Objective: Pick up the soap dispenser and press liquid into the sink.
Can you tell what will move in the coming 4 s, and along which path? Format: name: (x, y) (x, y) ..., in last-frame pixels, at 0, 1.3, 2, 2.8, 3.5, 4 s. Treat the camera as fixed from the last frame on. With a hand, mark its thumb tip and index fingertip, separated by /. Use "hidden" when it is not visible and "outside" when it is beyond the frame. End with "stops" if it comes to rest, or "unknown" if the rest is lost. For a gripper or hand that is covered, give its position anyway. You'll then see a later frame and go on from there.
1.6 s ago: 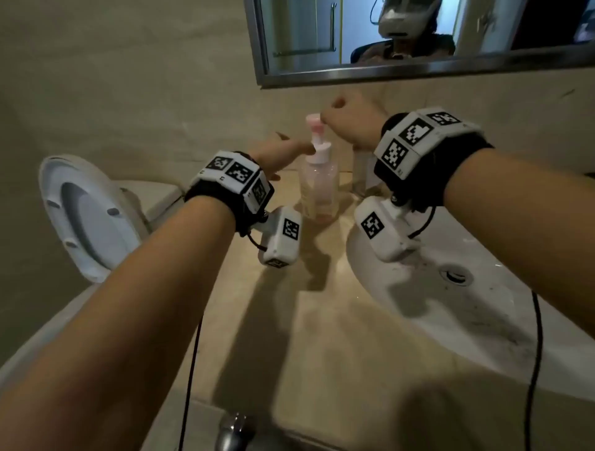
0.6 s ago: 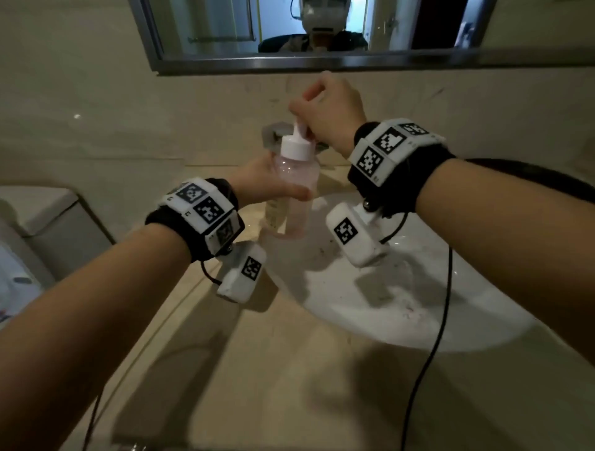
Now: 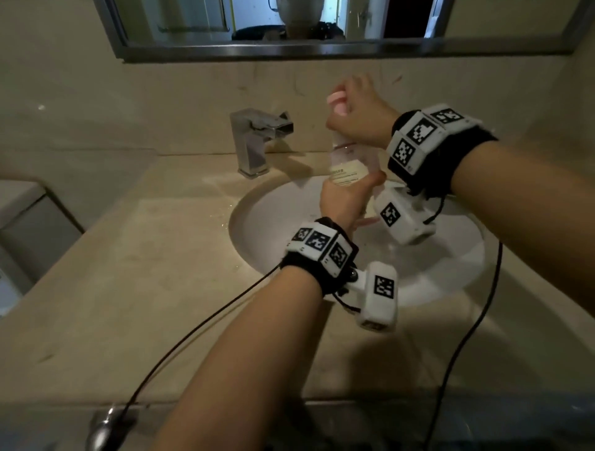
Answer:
pink pump soap dispenser: (351, 166) (351, 174) (422, 181) (368, 169) (310, 182) (332, 168)
left hand: (384, 176)/(368, 184) (385, 172)/(356, 188) (453, 194)/(428, 199) (381, 174)/(371, 179) (314, 187)/(310, 190) (349, 165)/(338, 180)
right hand: (329, 119)/(334, 93) (325, 158)/(319, 119) (392, 153)/(416, 118) (389, 130)/(382, 116) (334, 121)/(333, 120) (361, 109)/(358, 113)

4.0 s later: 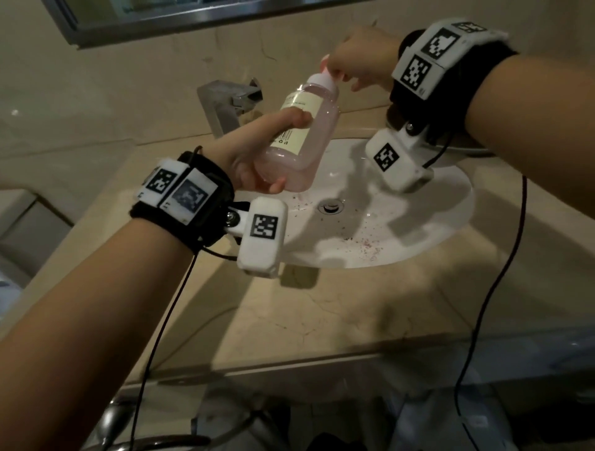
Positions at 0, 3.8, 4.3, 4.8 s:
pink pump soap dispenser: (301, 132) hidden (389, 104) (307, 119)

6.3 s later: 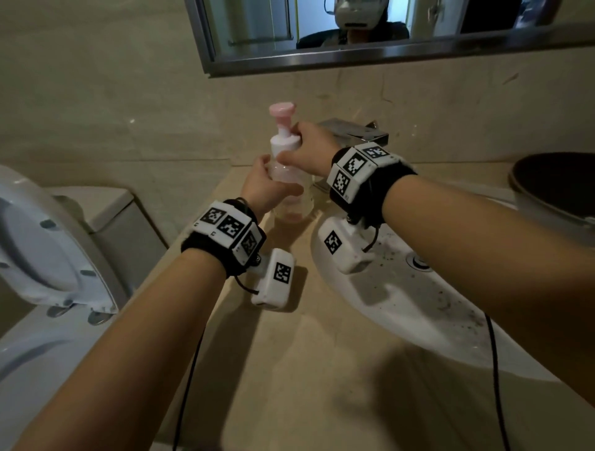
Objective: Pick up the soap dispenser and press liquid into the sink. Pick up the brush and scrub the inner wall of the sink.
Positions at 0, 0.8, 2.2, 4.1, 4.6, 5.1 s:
blue scrub brush: hidden outside outside (456, 248) (423, 259) (432, 254)
left hand: (300, 189)/(270, 158) (316, 186)/(266, 185) (491, 206)/(496, 184) (340, 255)/(317, 234) unknown
right hand: (277, 155)/(285, 140) (392, 184)/(378, 177) outside (453, 248)/(439, 246) (433, 262)/(417, 256) (432, 259)/(425, 255)

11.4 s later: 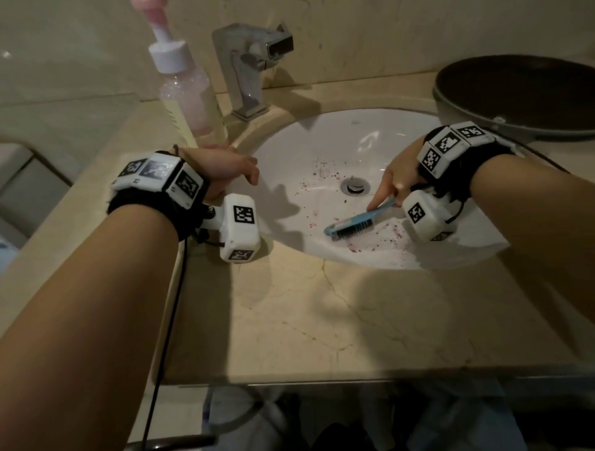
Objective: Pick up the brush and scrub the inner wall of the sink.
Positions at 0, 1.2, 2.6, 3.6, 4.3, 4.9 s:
blue scrub brush: (363, 220) (357, 196) (350, 199) (326, 191) (334, 180) (334, 165)
left hand: (256, 178)/(256, 160) (268, 183)/(261, 162) (254, 181)/(260, 159) (265, 188)/(257, 161) (245, 202)/(241, 166) (248, 221)/(246, 183)
right hand: (397, 202)/(371, 207) (392, 193)/(364, 190) (381, 196)/(359, 196) (352, 187)/(334, 183) (352, 184)/(340, 172) (352, 173)/(341, 159)

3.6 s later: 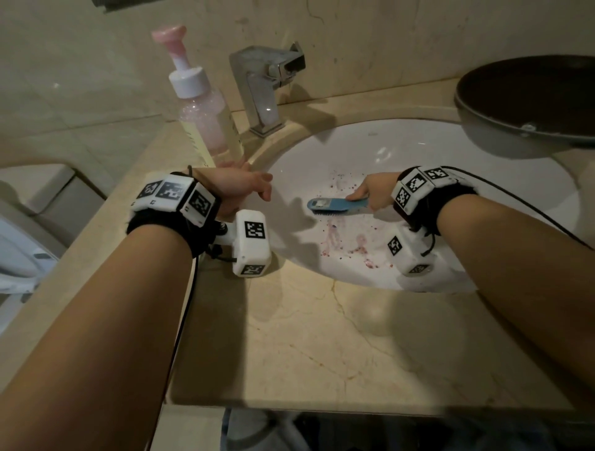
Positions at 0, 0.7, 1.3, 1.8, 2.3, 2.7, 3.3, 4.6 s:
blue scrub brush: (342, 205) (350, 193) (351, 178) (346, 203) (339, 216) (340, 209) (341, 220) (353, 191)
left hand: (277, 205)/(272, 177) (259, 218)/(256, 182) (261, 238)/(261, 199) (263, 237)/(266, 202) (261, 237)/(267, 203) (262, 237)/(268, 203) (262, 236)/(269, 203) (260, 236)/(259, 198)
right hand: (369, 200)/(351, 196) (369, 197)/(357, 185) (369, 186)/(358, 171) (365, 202)/(351, 197) (371, 213)/(348, 212) (363, 210)/(350, 212) (376, 223)/(345, 219) (378, 193)/(366, 185)

